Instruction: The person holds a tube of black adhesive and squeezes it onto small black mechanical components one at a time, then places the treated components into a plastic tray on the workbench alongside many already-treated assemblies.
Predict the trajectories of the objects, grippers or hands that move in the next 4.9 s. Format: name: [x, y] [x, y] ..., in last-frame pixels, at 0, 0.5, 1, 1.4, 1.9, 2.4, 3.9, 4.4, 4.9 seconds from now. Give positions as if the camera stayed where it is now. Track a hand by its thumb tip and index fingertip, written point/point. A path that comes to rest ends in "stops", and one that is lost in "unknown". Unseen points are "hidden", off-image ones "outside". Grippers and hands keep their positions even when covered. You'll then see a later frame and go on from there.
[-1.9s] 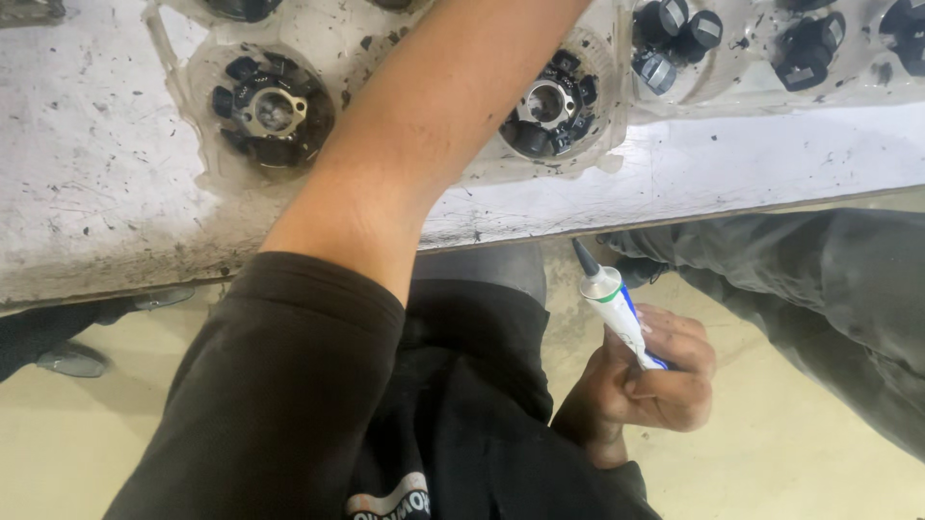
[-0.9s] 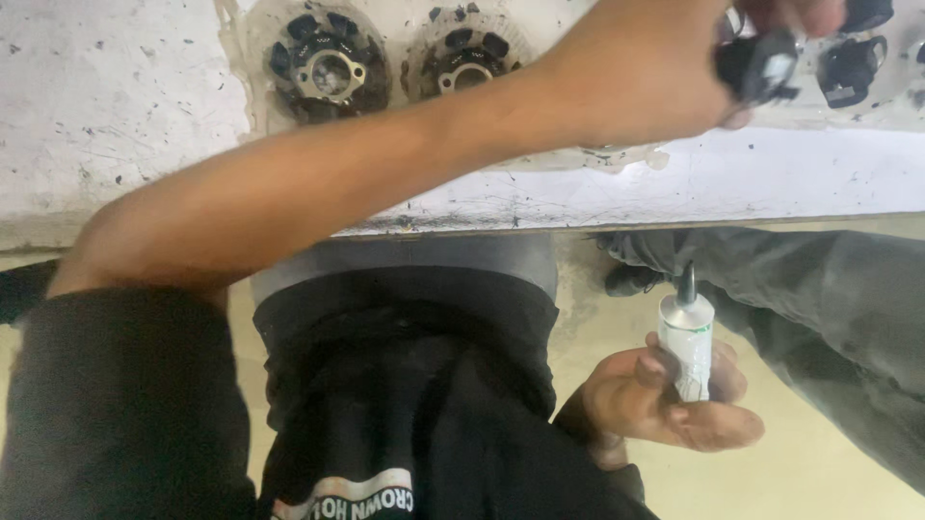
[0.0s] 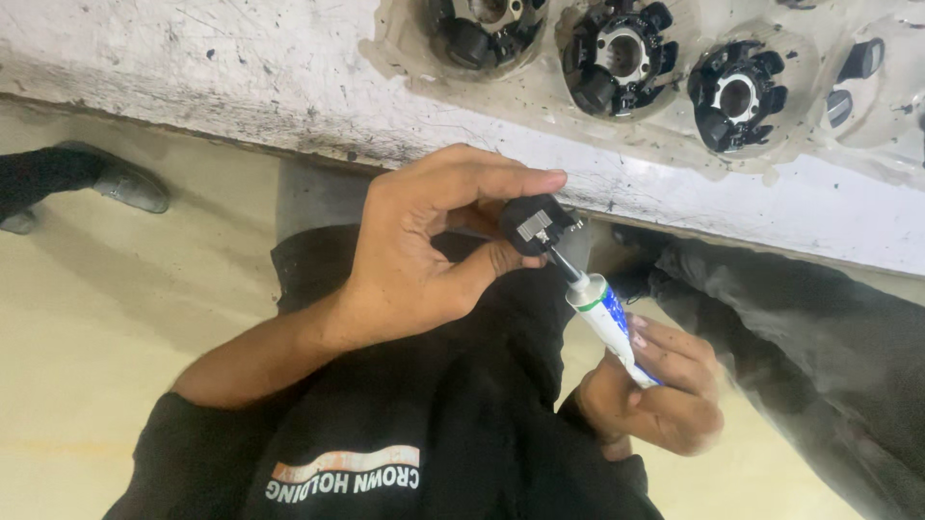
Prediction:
white and blue adhesive tube: [604, 318] [604, 314] [604, 312] [615, 303] [624, 308] [619, 306] [722, 377] [711, 368] [687, 329]
small black coil component: [536, 224] [537, 217] [534, 212] [539, 218] [552, 243] [548, 239] hidden hidden hidden
black-stained nozzle: [565, 266] [564, 260] [564, 257] [575, 245] [584, 249] [579, 249] [712, 328] [697, 318] [671, 269]
left hand: [526, 243]/[557, 182] [522, 244]/[558, 183] [522, 241]/[549, 179] [539, 259]/[550, 195] [536, 286]/[559, 225] [525, 264]/[558, 217] unknown
right hand: [625, 318]/[650, 378] [623, 310]/[635, 378] [615, 313]/[633, 378] [619, 311]/[642, 370] [637, 302]/[651, 368] [635, 310]/[650, 377] [727, 419]/[730, 429] [711, 383]/[717, 408] [675, 344]/[697, 390]

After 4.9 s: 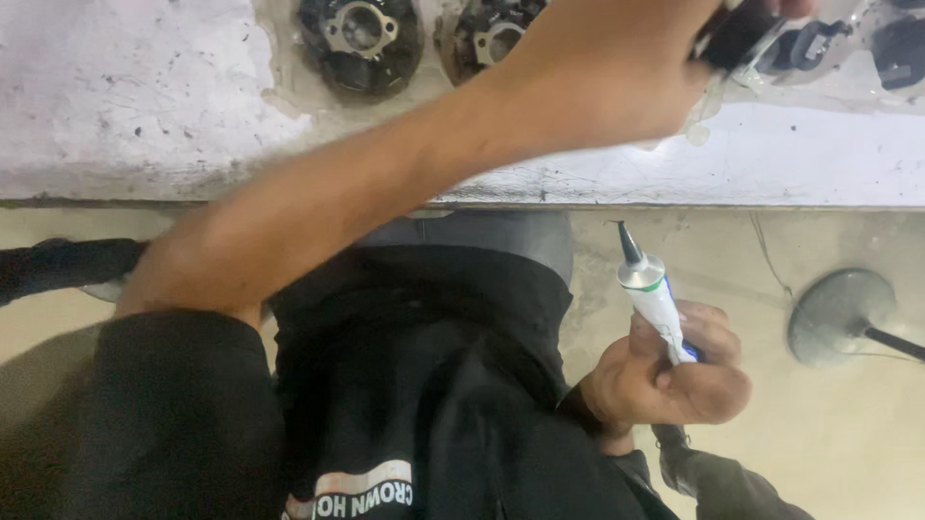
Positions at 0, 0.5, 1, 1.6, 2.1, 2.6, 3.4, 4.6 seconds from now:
white and blue adhesive tube: [655, 303] [546, 304] [548, 307] [523, 305] [540, 305] [539, 295] [561, 286] [576, 313]
small black coil component: [737, 35] [429, 233] [425, 236] [427, 230] [430, 227] [446, 214] [477, 237] [447, 229]
black-stained nozzle: [629, 244] [495, 260] [501, 259] [480, 258] [495, 251] [495, 241] [521, 226] [536, 252]
left hand: [732, 50]/[761, 21] [444, 247]/[440, 202] [423, 257]/[421, 198] [428, 258]/[430, 192] [431, 255]/[434, 193] [452, 248]/[455, 179] [458, 261]/[489, 214] [454, 263]/[448, 200]
right hand: [643, 321]/[676, 365] [550, 338]/[618, 347] [505, 370]/[573, 373] [555, 363]/[590, 361] [557, 327]/[584, 368] [560, 308]/[579, 370] [574, 300]/[590, 355] [581, 318]/[629, 371]

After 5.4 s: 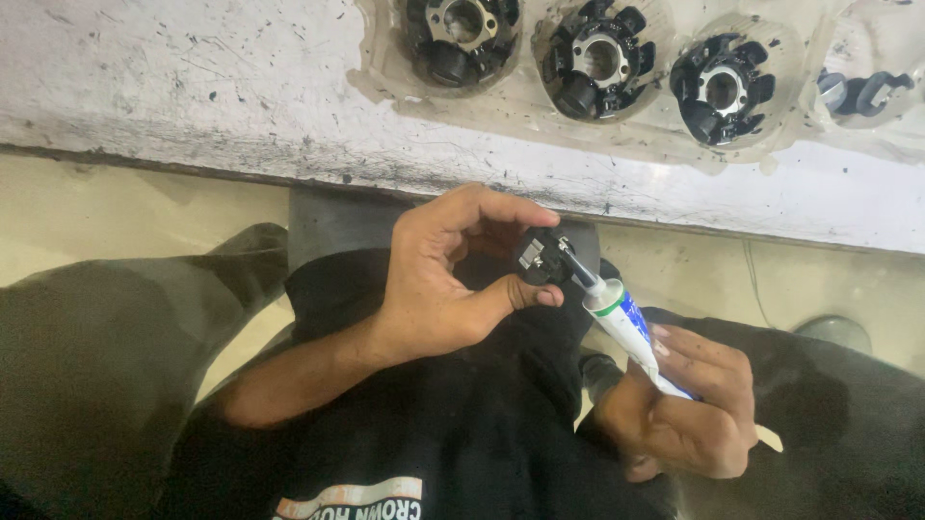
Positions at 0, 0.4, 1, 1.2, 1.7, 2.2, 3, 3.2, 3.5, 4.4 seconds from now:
white and blue adhesive tube: [626, 326] [624, 328] [697, 372] [746, 395] [766, 388] [785, 362] [527, 236] [526, 254] [534, 284] [528, 271]
small black coil component: [542, 256] [541, 255] [564, 218] [688, 132] hidden hidden hidden hidden hidden hidden
black-stained nozzle: [581, 272] [580, 273] [671, 316] [742, 345] [766, 334] [804, 300] [545, 196] [525, 210] [514, 262] [491, 247]
left hand: [557, 295]/[546, 226] [556, 291]/[548, 223] [569, 240]/[579, 183] [660, 157]/[703, 101] [918, 13]/outside [912, 1]/outside [526, 218]/[537, 204] [522, 236]/[526, 218] [492, 264]/[488, 251] [492, 276]/[483, 255]
right hand: [634, 330]/[663, 383] [650, 348]/[678, 394] [699, 400]/[721, 430] [746, 417]/[749, 444] [717, 427]/[738, 426] [766, 364]/[766, 404] [526, 251]/[530, 214] [544, 257]/[514, 240] [534, 290]/[523, 283] [507, 273]/[504, 264]

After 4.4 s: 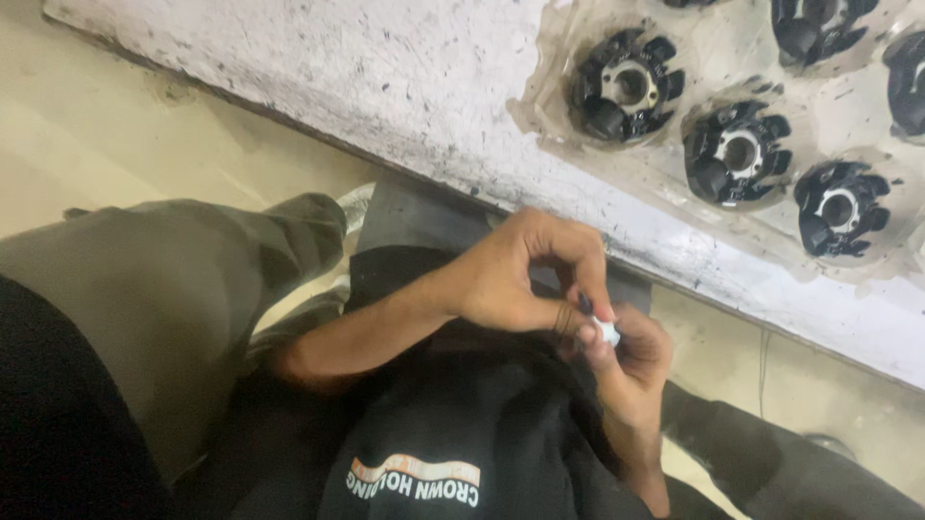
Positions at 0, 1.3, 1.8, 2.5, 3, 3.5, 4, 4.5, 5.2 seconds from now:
white and blue adhesive tube: [606, 334] [608, 305] [580, 311] [592, 326] [604, 324] [586, 324] [581, 314] [582, 326] [575, 289]
clear plastic nozzle: hidden hidden hidden [486, 152] [578, 258] [584, 289] [580, 277] [582, 286] [548, 246]
left hand: [596, 338]/[593, 315] [284, 137]/[265, 132] outside [503, 163]/[497, 144] [578, 270]/[585, 239] [585, 303]/[600, 246] [577, 318]/[596, 238] [573, 312]/[594, 248] [570, 264]/[564, 216]
right hand: [588, 330]/[580, 319] [591, 306]/[605, 292] [560, 320]/[577, 302] [573, 330]/[598, 314] [582, 322]/[610, 306] [577, 334]/[575, 316] [571, 327]/[559, 316] [579, 343]/[562, 332] [559, 305]/[582, 279]

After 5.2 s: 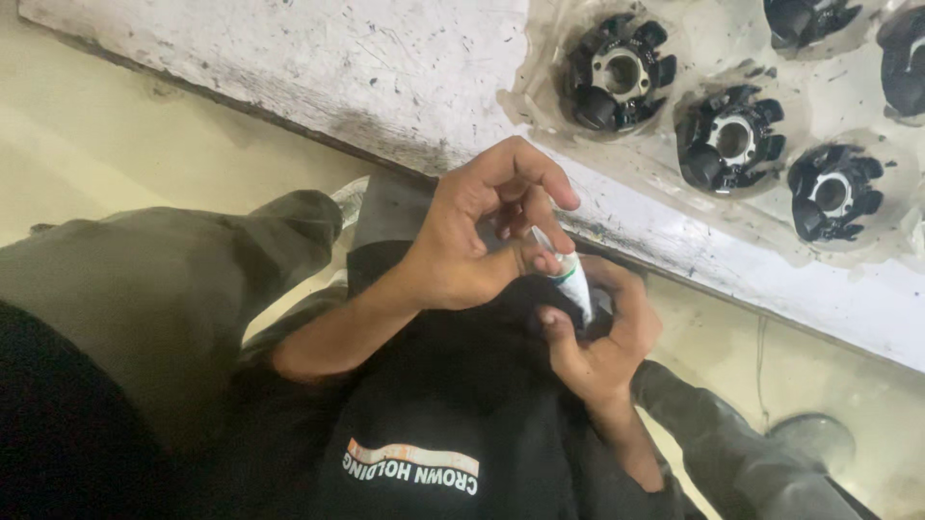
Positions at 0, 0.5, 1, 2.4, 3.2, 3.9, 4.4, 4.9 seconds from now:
white and blue adhesive tube: [571, 283] [558, 297] [579, 274] [462, 148] [397, 86] [312, 63] [325, 77] [332, 82]
clear plastic nozzle: [543, 241] [546, 247] [533, 236] [387, 91] [309, 18] [206, 12] hidden hidden
left hand: [566, 260]/[559, 212] [560, 262]/[544, 200] [560, 249]/[510, 186] unknown
right hand: [556, 299]/[578, 272] [561, 292]/[554, 282] [581, 293]/[603, 274] [473, 169]/[477, 162] [412, 111]/[415, 107] [326, 77]/[333, 77] [340, 103]/[344, 93] [429, 97]/[419, 98]

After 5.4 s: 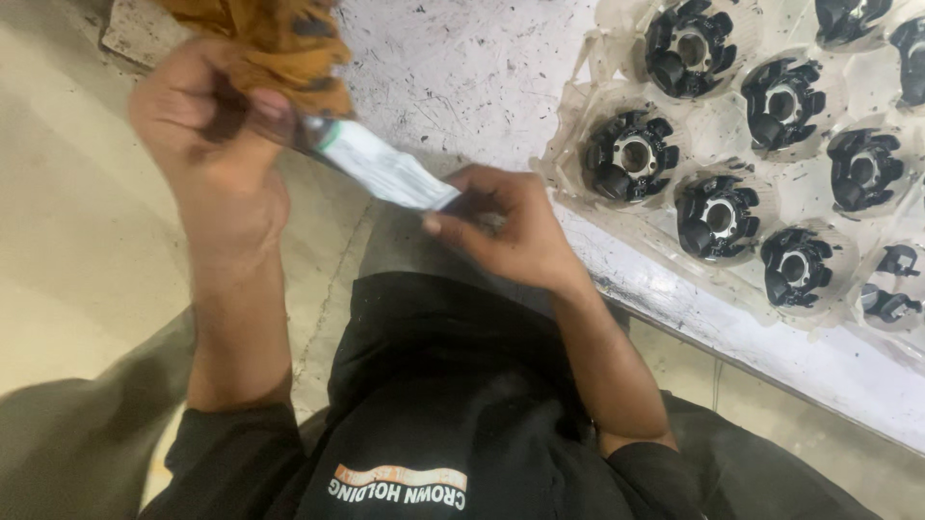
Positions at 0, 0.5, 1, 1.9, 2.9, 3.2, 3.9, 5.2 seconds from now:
white and blue adhesive tube: [380, 166] [388, 187] [405, 202] [417, 211] [411, 219] [412, 220] [417, 228] [426, 240]
stained orange rag: [282, 48] [323, 67] [356, 85] [369, 98] [377, 100] [376, 97] [377, 86] [351, 60]
left hand: [279, 92]/[272, 89] [314, 105]/[312, 101] [348, 122]/[345, 107] [367, 135]/[361, 118] [371, 157]/[365, 140] [370, 156]/[364, 147] [381, 157]/[377, 141] [388, 167]/[386, 154]
right hand: [436, 216]/[439, 201] [434, 231]/[422, 233] [423, 256]/[419, 255] [429, 263]/[429, 262] [432, 266]/[427, 266] [433, 266]/[423, 267] [427, 274]/[424, 262] [445, 271]/[438, 275]

